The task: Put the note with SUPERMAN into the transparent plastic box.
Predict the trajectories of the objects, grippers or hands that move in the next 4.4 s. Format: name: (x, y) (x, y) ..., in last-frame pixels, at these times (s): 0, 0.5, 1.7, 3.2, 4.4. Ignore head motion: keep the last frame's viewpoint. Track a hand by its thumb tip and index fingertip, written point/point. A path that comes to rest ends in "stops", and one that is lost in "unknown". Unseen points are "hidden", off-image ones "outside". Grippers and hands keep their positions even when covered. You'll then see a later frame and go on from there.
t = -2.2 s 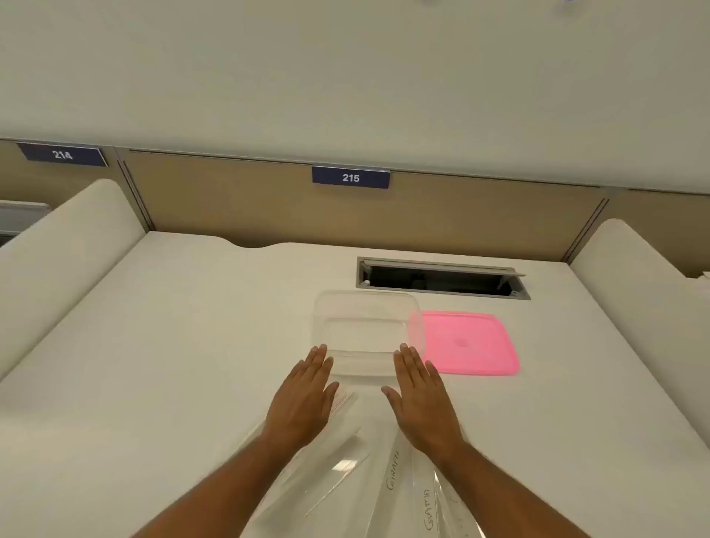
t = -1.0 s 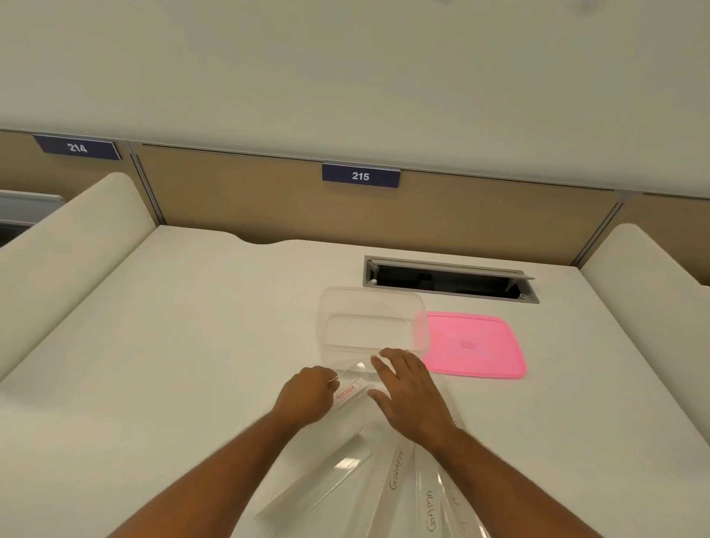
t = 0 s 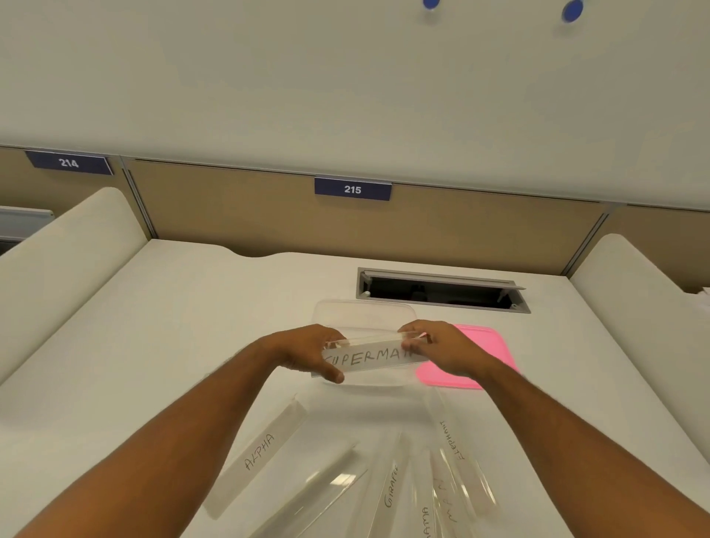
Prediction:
SUPERMAN note in clear holder: (368, 356) (369, 340) (366, 342) (364, 360) (364, 358)
left hand: (344, 377)/(347, 350) (337, 350)/(342, 321) (335, 344)/(337, 324) (330, 352)/(329, 343) (342, 331)/(344, 315)
right hand: (404, 342)/(399, 335) (402, 336)/(403, 325) (395, 339)/(401, 337) (400, 350)/(403, 353) (369, 334)/(369, 333)

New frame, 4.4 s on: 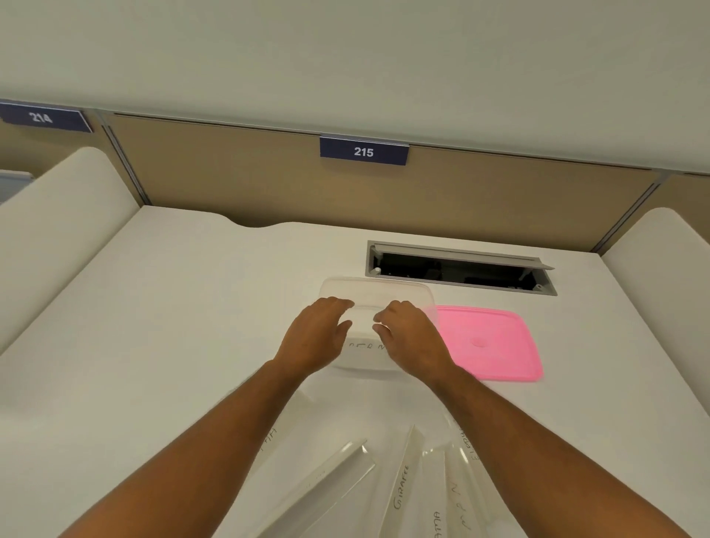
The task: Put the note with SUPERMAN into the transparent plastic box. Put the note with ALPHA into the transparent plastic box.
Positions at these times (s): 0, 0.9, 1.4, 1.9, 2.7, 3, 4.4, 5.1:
ALPHA note in clear holder: (271, 435) (271, 435) (289, 441) (307, 415) (374, 303) (379, 299) (374, 311) (371, 321)
left hand: (348, 322)/(350, 303) (302, 396)/(313, 390) (336, 392)/(347, 376) (358, 354)/(364, 336) (359, 332)/(357, 294) (362, 323)/(362, 291) (344, 319)/(355, 293) (336, 322)/(343, 308)
right hand: (378, 325)/(377, 323) (343, 399)/(343, 388) (336, 410)/(339, 400) (352, 376)/(356, 369) (430, 297)/(430, 293) (435, 299)/(437, 294) (402, 315)/(399, 294) (403, 320)/(401, 314)

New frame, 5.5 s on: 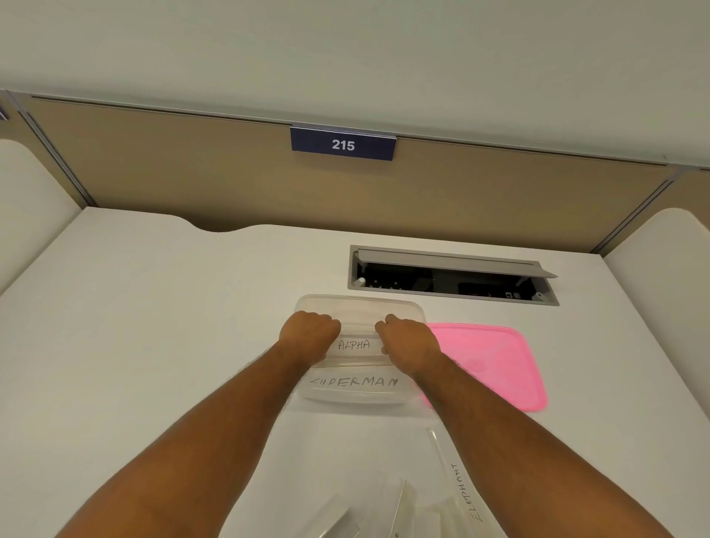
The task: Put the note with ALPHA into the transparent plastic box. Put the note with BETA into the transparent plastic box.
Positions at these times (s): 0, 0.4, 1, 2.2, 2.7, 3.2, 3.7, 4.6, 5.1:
BETA note in clear holder: (327, 521) (327, 521) (327, 521) (327, 521) (308, 504) (338, 463) (351, 449) (365, 360) (363, 335)
left hand: (316, 342)/(322, 332) (315, 342)/(321, 332) (342, 328)/(340, 317) (335, 537)/(320, 501) outside/(321, 481) outside/(331, 477) (335, 533)/(332, 466) (343, 405)/(347, 345) (331, 358)/(335, 316)
right hand: (392, 342)/(386, 333) (396, 342)/(389, 336) (384, 333)/(389, 329) (335, 509)/(336, 502) (353, 502)/(344, 473) (395, 459)/(381, 425) (409, 436)/(404, 404) (394, 392)/(386, 342) (391, 361)/(392, 323)

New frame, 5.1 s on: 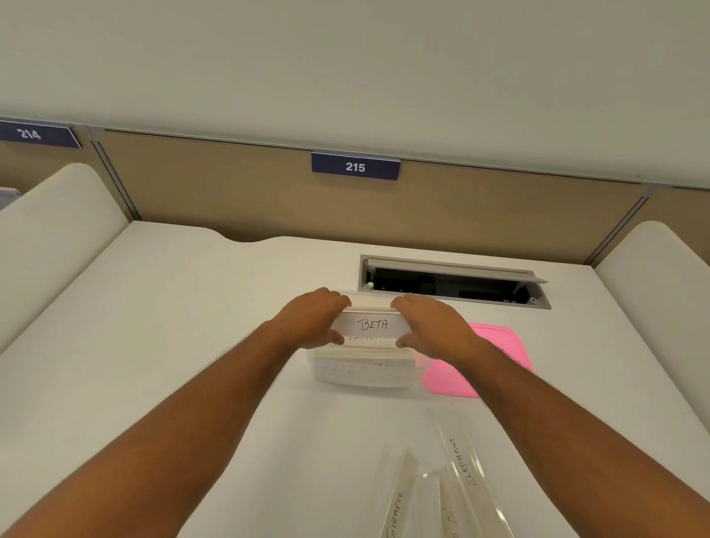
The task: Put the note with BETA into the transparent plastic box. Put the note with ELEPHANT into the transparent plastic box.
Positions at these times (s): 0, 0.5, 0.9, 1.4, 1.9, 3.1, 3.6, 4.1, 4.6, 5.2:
ELEPHANT note in clear holder: (465, 464) (465, 464) (465, 464) (465, 464) (465, 464) (465, 464) (472, 421) (430, 375) (407, 364) (390, 335)
left hand: (344, 338)/(347, 304) (338, 339)/(339, 312) (329, 323)/(331, 322) (330, 319)/(335, 321) (347, 326)/(344, 323) (393, 406)/(397, 397) (416, 420)/(406, 402) (440, 414)/(421, 382) (398, 404)/(388, 369) (366, 355)/(375, 322)
right hand: (396, 341)/(396, 310) (397, 338)/(396, 318) (400, 336)/(398, 327) (399, 333)/(393, 327) (403, 333)/(397, 331) (453, 424)/(462, 426) (470, 380)/(479, 385) (450, 345)/(453, 339) (452, 334)/(468, 322) (416, 349)/(413, 331)

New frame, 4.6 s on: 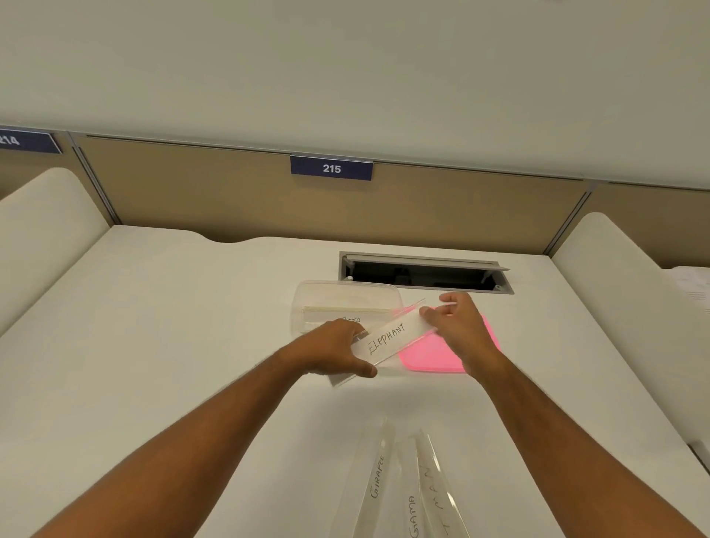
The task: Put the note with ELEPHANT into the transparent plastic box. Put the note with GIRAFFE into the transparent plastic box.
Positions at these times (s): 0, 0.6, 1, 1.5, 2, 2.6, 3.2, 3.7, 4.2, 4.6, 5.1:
ELEPHANT note in clear holder: (384, 339) (368, 314) (359, 312) (351, 338) (351, 344) stops
GIRAFFE note in clear holder: (375, 479) (375, 479) (375, 479) (375, 479) (375, 479) (375, 479) (375, 479) (375, 479) (370, 476) (362, 425) (373, 365)
left hand: (377, 371)/(367, 344) (346, 332)/(353, 303) (331, 322)/(338, 300) (325, 339)/(331, 323) (324, 344)/(330, 328) (330, 342)/(329, 322) (346, 326)/(349, 331) (349, 390)/(349, 392) (343, 416)/(344, 419) (351, 403)/(347, 424) (358, 402)/(352, 377)
right hand: (422, 309)/(437, 299) (391, 324)/(388, 309) (379, 318)/(378, 306) (373, 338)/(367, 321) (372, 342)/(367, 328) (369, 339)/(367, 328) (367, 344)/(368, 351) (393, 424)/(371, 403) (384, 423)/(368, 416) (384, 378)/(376, 373) (407, 332)/(400, 328)

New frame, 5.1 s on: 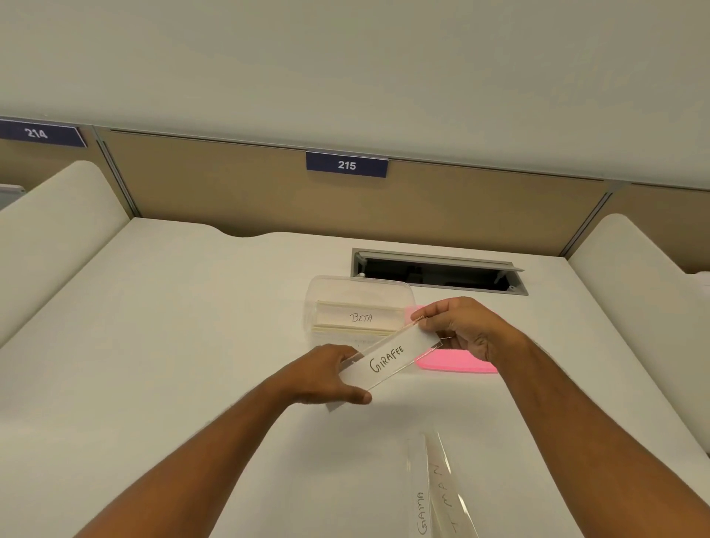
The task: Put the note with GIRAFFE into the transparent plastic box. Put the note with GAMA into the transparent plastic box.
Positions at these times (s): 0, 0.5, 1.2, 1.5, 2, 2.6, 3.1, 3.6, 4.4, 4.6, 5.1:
GIRAFFE note in clear holder: (385, 361) (384, 318) (373, 298) (369, 301) (365, 310) stops
GAMA note in clear holder: (420, 514) (420, 514) (420, 514) (420, 514) (420, 514) (420, 514) (420, 514) (420, 514) (420, 514) (422, 514) (422, 487)
left hand: (369, 396)/(363, 371) (357, 339)/(359, 313) (342, 312)/(349, 284) (338, 314)/(342, 288) (333, 318)/(328, 302) (327, 318)/(329, 305) (337, 307)/(334, 298) (351, 306)/(352, 301) (380, 389)/(382, 381) (379, 400)/(378, 391) (375, 399)/(374, 392)
right hand: (420, 328)/(413, 324) (412, 327)/(408, 295) (394, 311)/(395, 284) (390, 314)/(392, 287) (387, 317)/(390, 301) (394, 312)/(388, 308) (393, 309)/(390, 306) (393, 311)/(398, 309) (403, 433)/(408, 419) (410, 444)/(411, 430) (408, 419)/(406, 417)

